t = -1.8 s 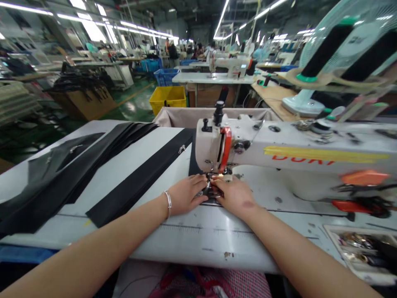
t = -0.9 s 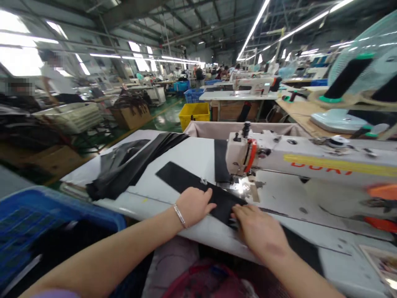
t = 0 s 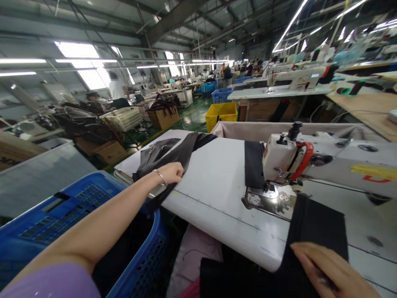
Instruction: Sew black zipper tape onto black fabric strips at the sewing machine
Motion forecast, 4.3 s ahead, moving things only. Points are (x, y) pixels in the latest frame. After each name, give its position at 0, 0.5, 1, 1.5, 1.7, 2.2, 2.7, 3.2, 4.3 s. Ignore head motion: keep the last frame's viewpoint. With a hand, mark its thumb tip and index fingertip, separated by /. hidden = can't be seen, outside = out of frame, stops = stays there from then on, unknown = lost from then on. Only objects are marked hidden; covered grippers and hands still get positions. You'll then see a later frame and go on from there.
black fabric strip with zipper: (307, 248) (306, 266) (306, 273) (303, 275) (299, 272) (298, 258) (300, 246) (296, 239) (294, 238)
plain black fabric strip: (180, 159) (195, 190) (198, 168) stops
plain black fabric strip: hidden hidden (186, 154) (166, 188) (222, 236) (225, 222) (263, 239) (258, 238) (254, 234)
silver thread snips: (293, 241) (306, 246) (305, 244) (289, 236) (281, 233) (283, 227) (286, 228) (287, 227) (282, 222)
left hand: (184, 178)/(182, 176) (202, 198)/(202, 183) (198, 164)/(195, 161) (178, 173)/(190, 159) (216, 257)/(242, 255) (230, 202)/(243, 194) (255, 218)/(275, 209) (251, 208)/(272, 206) (253, 205)/(272, 202)
right hand: (299, 269)/(290, 246) (297, 241)/(300, 220) (298, 238)/(301, 217) (287, 229)/(284, 210) (281, 225)/(274, 206) (280, 218)/(273, 204) (284, 219)/(275, 204) (283, 218)/(275, 204) (281, 213)/(274, 200)

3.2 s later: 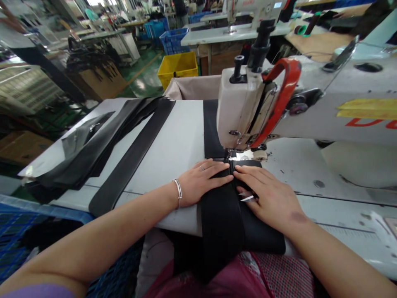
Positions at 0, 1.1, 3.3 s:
black fabric strip with zipper: (212, 128) (212, 128) (196, 127)
black fabric strip with zipper: (257, 228) (256, 226) (252, 210)
plain black fabric strip: (221, 215) (216, 213) (212, 205)
silver thread snips: (247, 198) (243, 193) (250, 160)
left hand: (212, 186)/(233, 178) (214, 182)/(233, 174) (189, 144)/(183, 136)
right hand: (244, 189)/(235, 174) (241, 184)/(235, 170) (245, 166)/(247, 158)

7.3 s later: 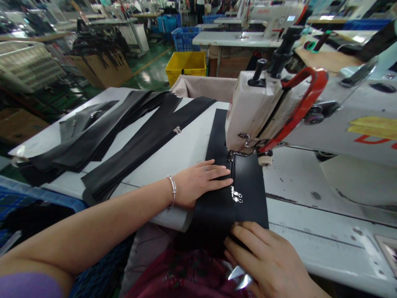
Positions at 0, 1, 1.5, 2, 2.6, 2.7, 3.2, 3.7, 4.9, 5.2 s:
black fabric strip with zipper: (250, 192) (250, 216) (249, 218) (252, 195) (250, 183) (250, 180) (247, 171) (244, 162) (245, 156) (249, 155)
plain black fabric strip: (214, 199) (210, 206) (210, 207) (216, 200) (217, 161) (217, 158) (217, 149) (218, 137) (214, 140) (215, 140)
silver thread snips: (240, 277) (243, 184) hidden hidden (238, 257) (238, 249) (237, 214) (237, 189) (236, 177) (236, 176)
left hand: (201, 202)/(233, 183) (206, 206)/(230, 195) (208, 206)/(234, 194) (203, 203)/(233, 186) (202, 206)/(234, 187) (211, 209)/(234, 187) (220, 207)/(231, 188) (225, 186)/(231, 172) (223, 172)/(230, 163) (223, 171)/(231, 161)
right hand: (239, 253)/(225, 243) (243, 181)/(241, 179) unknown

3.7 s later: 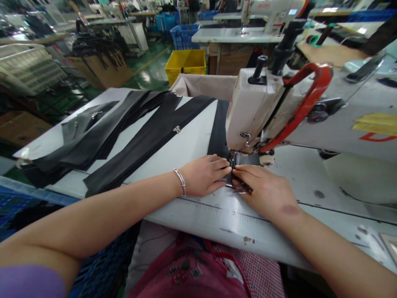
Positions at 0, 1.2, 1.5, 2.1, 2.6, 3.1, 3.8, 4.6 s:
black fabric strip with zipper: (158, 138) (158, 138) (158, 138) (154, 164) (232, 251) (267, 277) (264, 278) (264, 240)
black fabric strip with zipper: (245, 161) (247, 155) (251, 154) (219, 128) stops
plain black fabric strip: (143, 135) (143, 135) (143, 135) (143, 135) (143, 135) (132, 165) (168, 209) (216, 218)
plain black fabric strip: (218, 137) (215, 140) (216, 139) (214, 128) stops
silver thread snips: (238, 189) (237, 176) (238, 175) (202, 241) (246, 221) (245, 217) (242, 211) (248, 197)
left hand: (227, 186)/(233, 171) (224, 171)/(231, 162) (224, 171)/(232, 161) (179, 174)/(178, 159) (202, 233)/(207, 199) (148, 172)/(151, 156) (169, 157)/(178, 140) (218, 186)/(236, 181)
right hand: (239, 182)/(235, 174) (240, 175)/(234, 161) (240, 175)/(234, 159) (207, 229)/(195, 208) (249, 214)/(251, 195) (244, 246)/(235, 221) (241, 203)/(234, 183) (245, 189)/(240, 174)

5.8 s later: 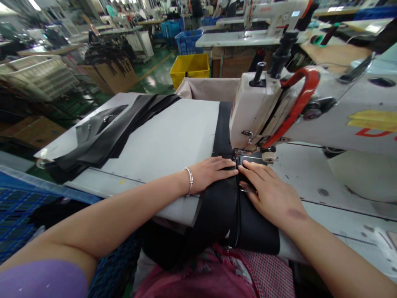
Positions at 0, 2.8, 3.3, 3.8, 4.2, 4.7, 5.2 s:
black fabric strip with zipper: (257, 223) (258, 235) (260, 261) (256, 236) (256, 217) (253, 201) (254, 186)
plain black fabric strip: (217, 211) hidden (213, 255) (215, 235) (220, 217) (219, 201) (219, 192)
silver thread snips: (244, 189) outside outside outside outside (245, 270) (247, 253)
right hand: (246, 184)/(240, 168) outside/(236, 281) outside outside (253, 283)/(232, 265) (236, 258)/(234, 232) (239, 241)/(235, 221)

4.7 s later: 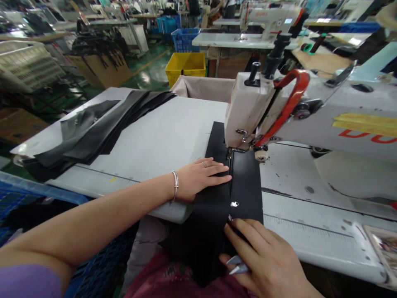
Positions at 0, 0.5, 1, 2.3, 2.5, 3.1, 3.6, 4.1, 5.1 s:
black fabric strip with zipper: (246, 199) (247, 184) (247, 175) (248, 185) (248, 185) (247, 175) (245, 167) (242, 158) (225, 133)
plain black fabric strip: (213, 199) (213, 190) (213, 190) (215, 192) (215, 191) (216, 160) (216, 149) (217, 137) (216, 130)
silver thread snips: (237, 265) (239, 249) (244, 207) (239, 267) (239, 268) (238, 246) (236, 214) (237, 187) (236, 172)
left hand: (200, 195)/(230, 179) (204, 195)/(231, 177) (208, 196)/(228, 180) (207, 199)/(232, 181) (204, 199)/(232, 181) (200, 201)/(231, 182) (218, 202)/(230, 185) (222, 185)/(229, 172) (174, 132)/(178, 126)
right hand: (228, 254)/(226, 228) (231, 238)/(228, 218) (239, 197)/(234, 194) (237, 252)/(227, 229) (236, 257)/(228, 231) (247, 232)/(229, 218) (244, 207)/(231, 194) (238, 183)/(232, 172) (237, 172)/(233, 159)

